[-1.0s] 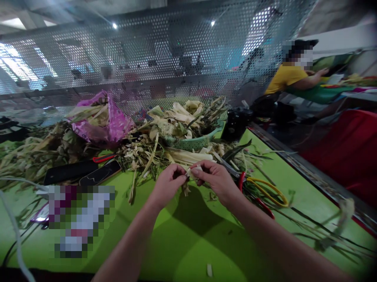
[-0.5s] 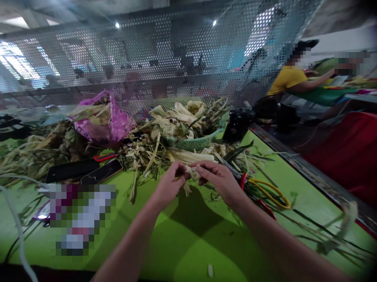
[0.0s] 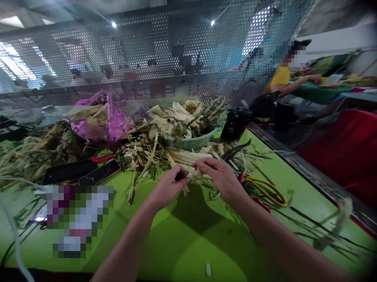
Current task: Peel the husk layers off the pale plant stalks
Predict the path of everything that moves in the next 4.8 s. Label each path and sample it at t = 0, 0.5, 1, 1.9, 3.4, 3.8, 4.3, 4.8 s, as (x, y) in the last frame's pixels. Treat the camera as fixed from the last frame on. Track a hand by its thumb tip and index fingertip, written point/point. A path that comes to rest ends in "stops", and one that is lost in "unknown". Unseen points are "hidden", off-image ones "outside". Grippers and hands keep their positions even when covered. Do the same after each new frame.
short pale husked plant stalk: (190, 174) (191, 174) (190, 175) (191, 180) (182, 175) (181, 174) (184, 174) (181, 171)
left hand: (190, 179)/(186, 180) (188, 177)/(185, 177) (187, 178)/(189, 173) (191, 178)/(195, 173) (178, 162)/(176, 168) (176, 161)/(175, 167) (182, 164)/(182, 171) (178, 162)/(177, 166)
right hand: (198, 163)/(194, 166) (196, 163)/(194, 169) (196, 163)/(194, 170) (193, 167)/(189, 170) (187, 172)/(190, 175) (187, 179)/(190, 185) (190, 170)/(191, 172) (194, 166)/(196, 171)

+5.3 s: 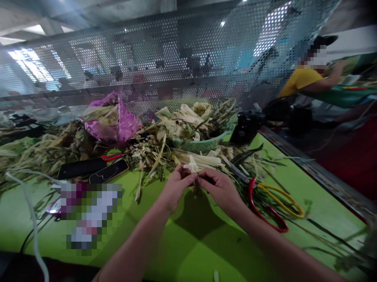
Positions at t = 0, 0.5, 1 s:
right hand: (196, 177)/(197, 183) (195, 186)/(200, 192) (197, 181)/(203, 188)

